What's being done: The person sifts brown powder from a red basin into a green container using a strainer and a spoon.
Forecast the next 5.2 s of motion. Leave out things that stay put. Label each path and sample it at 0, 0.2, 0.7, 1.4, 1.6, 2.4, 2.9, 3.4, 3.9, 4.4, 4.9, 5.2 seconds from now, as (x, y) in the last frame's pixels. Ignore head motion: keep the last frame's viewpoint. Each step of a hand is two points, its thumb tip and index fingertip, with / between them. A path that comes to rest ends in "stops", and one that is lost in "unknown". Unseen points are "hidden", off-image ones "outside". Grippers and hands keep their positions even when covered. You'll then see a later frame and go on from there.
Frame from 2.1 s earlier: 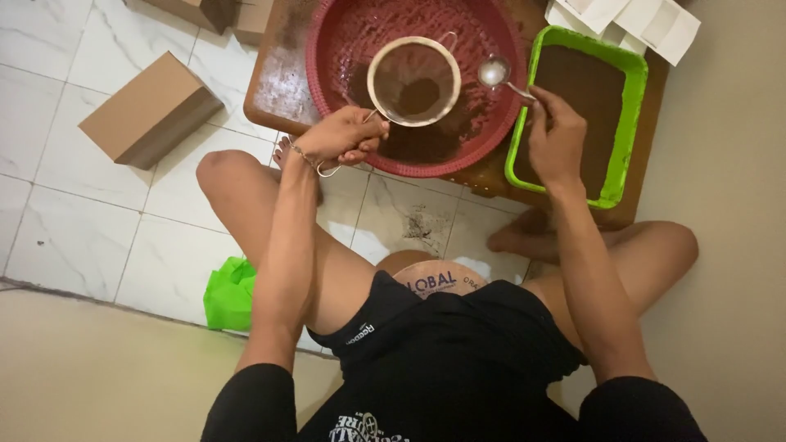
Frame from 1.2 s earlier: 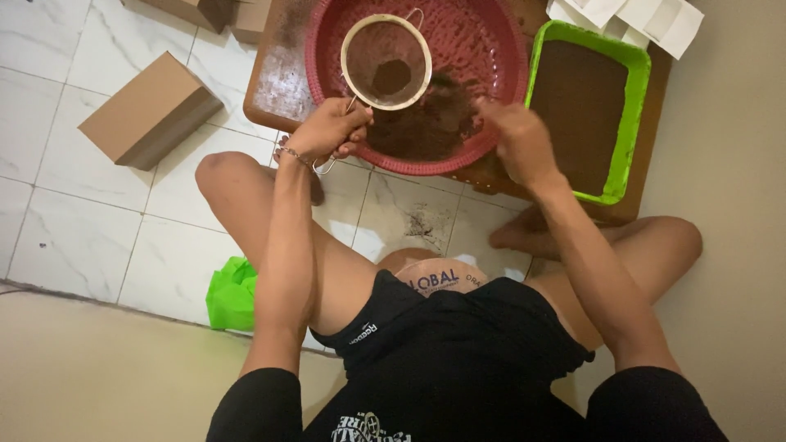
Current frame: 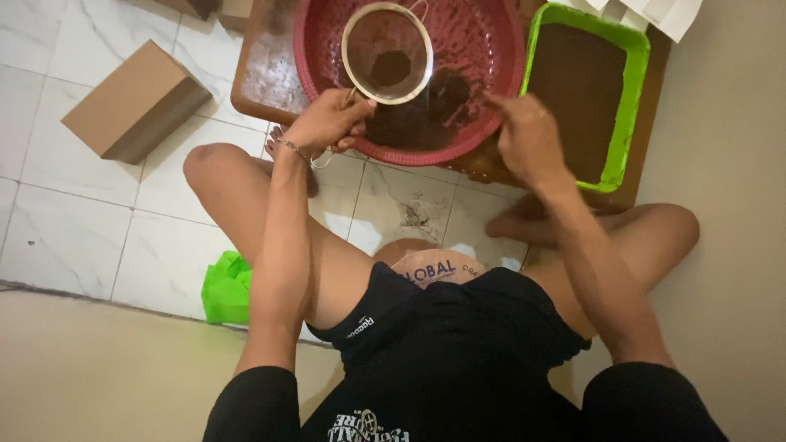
round metal mesh strainer: (387, 54) (386, 55) (391, 58) (385, 53) (380, 46) (407, 24) (407, 33) (409, 41) (426, 39) (592, 52) (668, 58) (663, 53)
metal spoon: (475, 95) (499, 88) (459, 129) (478, 83) (467, 87) (477, 121) stops
left hand: (376, 102)/(368, 115) (378, 103)/(359, 119) (379, 103)/(373, 116) (376, 98)/(368, 111) (373, 94)/(366, 107) (420, 94)/(425, 94) (450, 102)/(456, 96) (471, 113)/(470, 86) (462, 112)/(472, 109) (459, 126)/(458, 128) (491, 159)/(490, 159) (487, 157)/(488, 159)
right hand: (509, 121)/(485, 101) (537, 117)/(504, 86) (484, 126)/(464, 120) (514, 106)/(488, 94) (507, 115)/(476, 102) (424, 182)/(453, 125) (463, 134)/(451, 108) (513, 111)/(490, 89) (531, 106)/(510, 87) (732, 97)/(696, 89) (774, 125)/(742, 109) (767, 123)/(735, 105)

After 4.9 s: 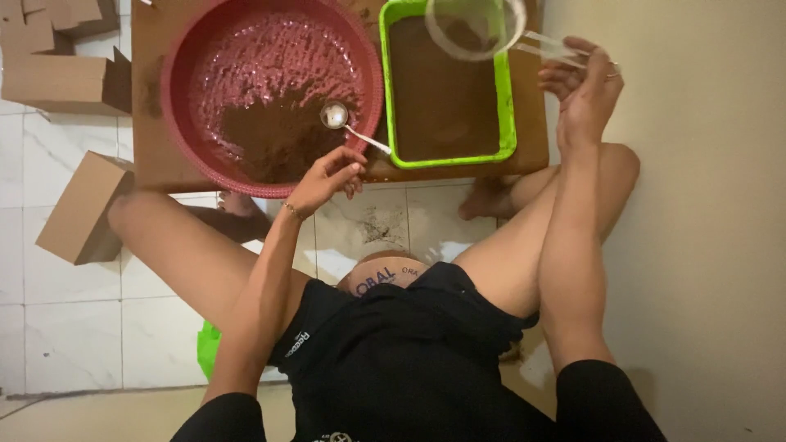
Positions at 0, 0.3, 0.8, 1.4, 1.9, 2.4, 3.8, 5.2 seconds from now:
round metal mesh strainer: (476, 20) (470, 17) outside outside (446, 6) (450, 7) (444, 8) (438, 16)
right hand: (596, 47)/(565, 42) (588, 47)/(558, 40) (565, 31)/(541, 22) (542, 31)/(523, 21) (545, 41)/(522, 29) (542, 46)/(519, 34) stops

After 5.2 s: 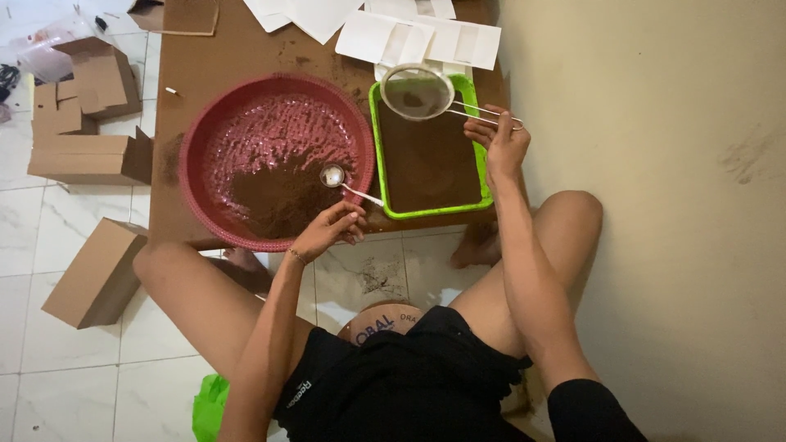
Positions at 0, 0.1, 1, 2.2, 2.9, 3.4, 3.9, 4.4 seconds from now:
round metal mesh strainer: (418, 92) (425, 89) (452, 115) (454, 116) (453, 132) (449, 127) (452, 115) (446, 114)
right hand: (506, 114)/(487, 106) (507, 113)/(488, 105) (554, 129)/(533, 126) (572, 124)/(540, 124) (557, 127)/(527, 131) (562, 125)/(531, 127) (565, 125)/(536, 124) (553, 125)/(527, 123)

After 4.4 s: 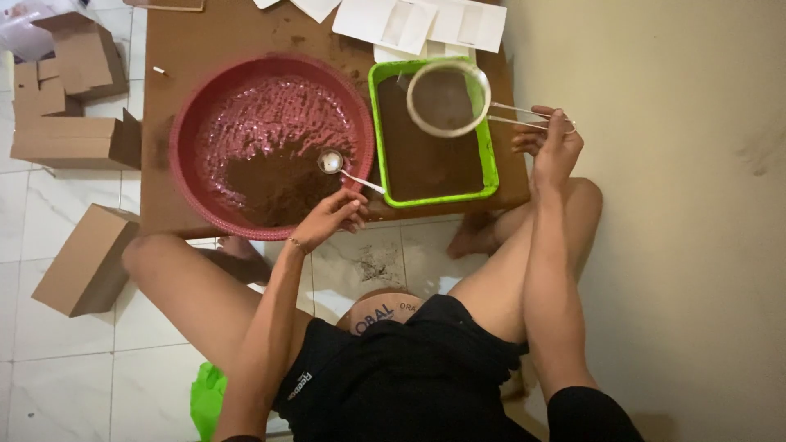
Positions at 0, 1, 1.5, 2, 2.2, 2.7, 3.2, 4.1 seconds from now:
round metal mesh strainer: (450, 99) (213, 132) (250, 140) (227, 137) (201, 137) (169, 136) (145, 138) (142, 139)
metal spoon: (351, 177) (351, 177) (351, 177) (351, 177) (351, 177) (348, 168) (273, 149) (311, 170)
left hand: (357, 203)/(367, 200) (272, 172)/(281, 171) (243, 191)/(237, 198) (221, 185)/(227, 194) (204, 185)/(219, 203) (203, 193)/(210, 200) (167, 184)/(192, 193) (163, 182)/(195, 199)
right hand: (561, 112)/(534, 109) (302, 267)/(297, 233) (343, 267)/(342, 253) (351, 204)/(355, 181) (351, 199)/(362, 176) (367, 179)/(372, 170) (292, 152)/(292, 148) (290, 153)/(289, 152)

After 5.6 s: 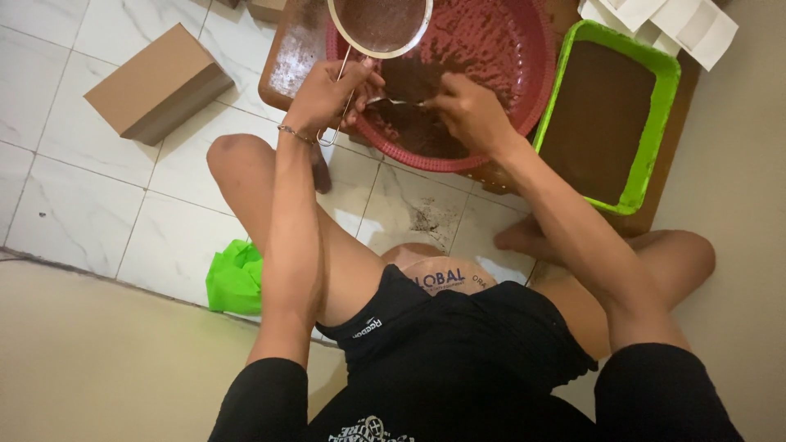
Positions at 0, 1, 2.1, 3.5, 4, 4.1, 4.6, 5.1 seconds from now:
round metal mesh strainer: (379, 15) (400, 24) (416, 38) (434, 36) (431, 38) stops
metal spoon: (409, 103) (538, 108) (506, 110) (509, 122) (538, 91) (537, 104) (515, 118) (503, 136)
left hand: (373, 60)/(382, 91) (390, 68)/(392, 101) (402, 81)/(400, 112) (409, 81)/(408, 107) stops
right hand: (436, 102)/(430, 105) (565, 107)/(563, 103) (531, 124)/(524, 133) (538, 160)/(512, 121) (568, 123)/(543, 95) (566, 130)/(540, 109) (555, 142)/(516, 119) (540, 169)/(507, 140)

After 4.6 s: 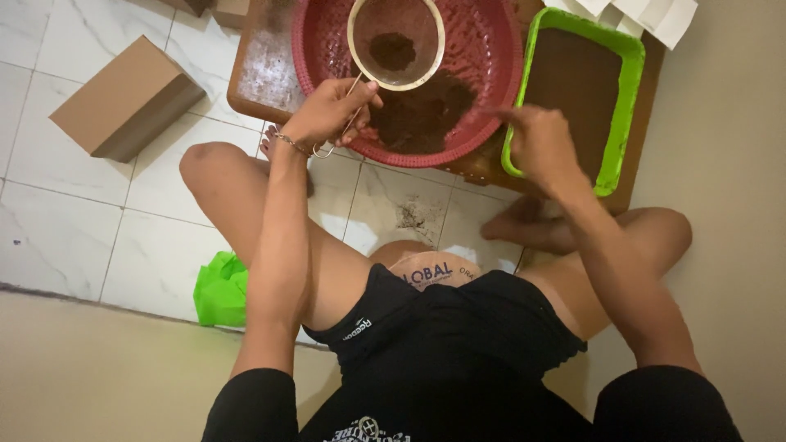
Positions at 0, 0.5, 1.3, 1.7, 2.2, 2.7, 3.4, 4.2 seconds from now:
round metal mesh strainer: (395, 41) (390, 37) (390, 40) (392, 42) (390, 42) (389, 39) (387, 37) (382, 32)
metal spoon: (485, 109) (476, 128) (485, 127) (492, 98) (479, 113) (472, 109) (460, 108) (464, 128)
right hand: (526, 131)/(486, 111) (515, 158)/(481, 131) (515, 162)/(493, 128) (530, 124)/(503, 105) (512, 146)/(483, 115) (503, 139)/(482, 115) (487, 126)/(475, 113) (471, 150)/(487, 116)

